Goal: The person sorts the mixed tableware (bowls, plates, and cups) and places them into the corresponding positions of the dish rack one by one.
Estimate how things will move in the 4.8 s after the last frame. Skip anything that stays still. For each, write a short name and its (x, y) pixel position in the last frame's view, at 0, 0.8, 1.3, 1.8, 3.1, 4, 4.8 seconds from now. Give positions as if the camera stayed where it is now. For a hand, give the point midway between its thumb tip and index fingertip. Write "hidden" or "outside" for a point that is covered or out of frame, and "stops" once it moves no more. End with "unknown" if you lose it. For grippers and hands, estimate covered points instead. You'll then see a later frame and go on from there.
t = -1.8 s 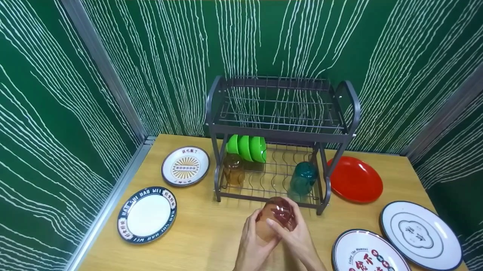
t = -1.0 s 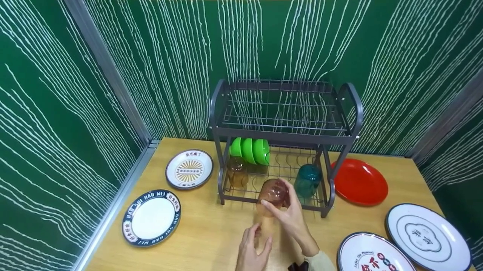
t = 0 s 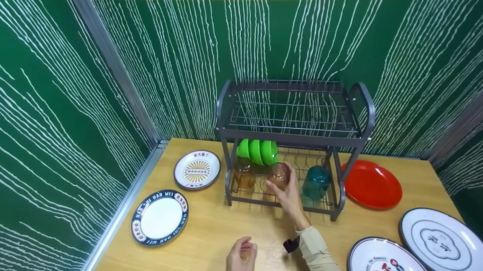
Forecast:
white plate with blue lettered rim: (160, 218) (160, 218) (160, 218) (159, 218) (160, 218) (163, 223) (187, 220)
left hand: (263, 240) (197, 233) (179, 236) (162, 240) (148, 239) (143, 241) (163, 230)
right hand: (286, 171) (289, 171) (291, 172) (293, 181) (296, 192) (291, 202) (281, 209)

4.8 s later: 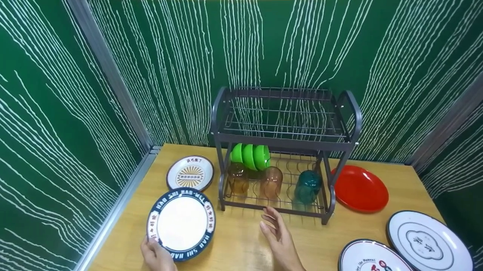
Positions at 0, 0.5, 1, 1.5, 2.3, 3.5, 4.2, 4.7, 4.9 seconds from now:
white plate with blue lettered rim: (181, 224) (209, 224) (229, 226) (244, 229) (257, 223) (279, 219) (281, 216) (300, 192) (318, 171)
left hand: (155, 236) (183, 227) (202, 224) (217, 223) (231, 207) (232, 162) (236, 163) stops
right hand: (274, 212) (269, 213) (270, 213) (279, 215) (296, 211) (320, 212) (322, 209) (345, 188) (366, 173)

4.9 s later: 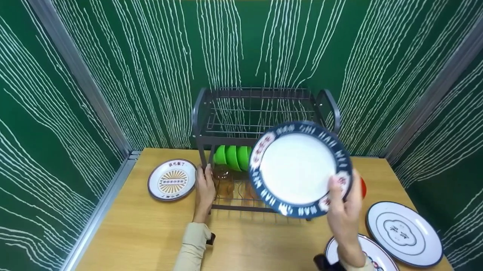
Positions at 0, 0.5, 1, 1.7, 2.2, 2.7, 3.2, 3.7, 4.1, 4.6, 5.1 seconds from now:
white plate with blue lettered rim: (300, 169) (324, 137) (336, 117) (349, 88) (339, 84) (327, 85) (318, 89) stops
right hand: (345, 169) (370, 142) (382, 124) (389, 93) (371, 82) (353, 78) (341, 79) (338, 82) (336, 87) (330, 98) (337, 121)

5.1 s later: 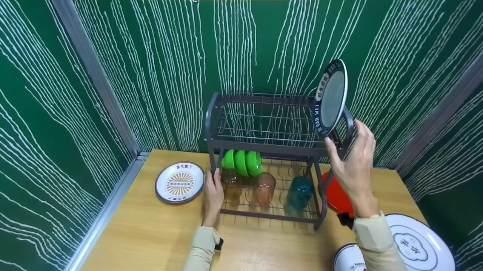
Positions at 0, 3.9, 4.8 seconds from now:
white plate with red characters: (350, 260) hidden (334, 257)
left hand: (228, 172) (222, 174) (253, 203)

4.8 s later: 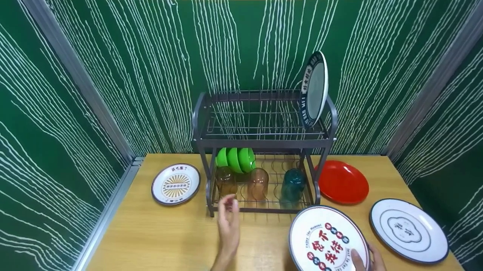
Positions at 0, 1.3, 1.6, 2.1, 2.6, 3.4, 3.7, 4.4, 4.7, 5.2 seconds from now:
white plate with red characters: (329, 244) (310, 235) (307, 231) (310, 224) (297, 183) (284, 113) (292, 95) (301, 77) (305, 82) (308, 85)
left hand: (246, 198) (313, 262) (312, 259) (313, 250) (298, 211) (290, 144) (297, 122) (311, 91) (319, 94) (332, 99)
right hand: (368, 242) (354, 221) (356, 212) (366, 215) (351, 226) (350, 237) (361, 241) (367, 243) stops

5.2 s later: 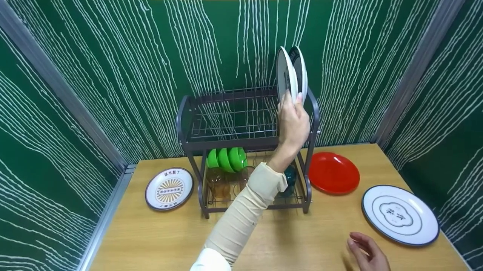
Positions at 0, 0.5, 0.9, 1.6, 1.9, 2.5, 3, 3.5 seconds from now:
left hand: (310, 93) (309, 93) (307, 90) (307, 90) (303, 92) (298, 117) (305, 149) (308, 173)
right hand: (360, 233) (360, 233) (367, 234) (396, 232) (412, 231) (437, 232) (442, 228) (443, 229)

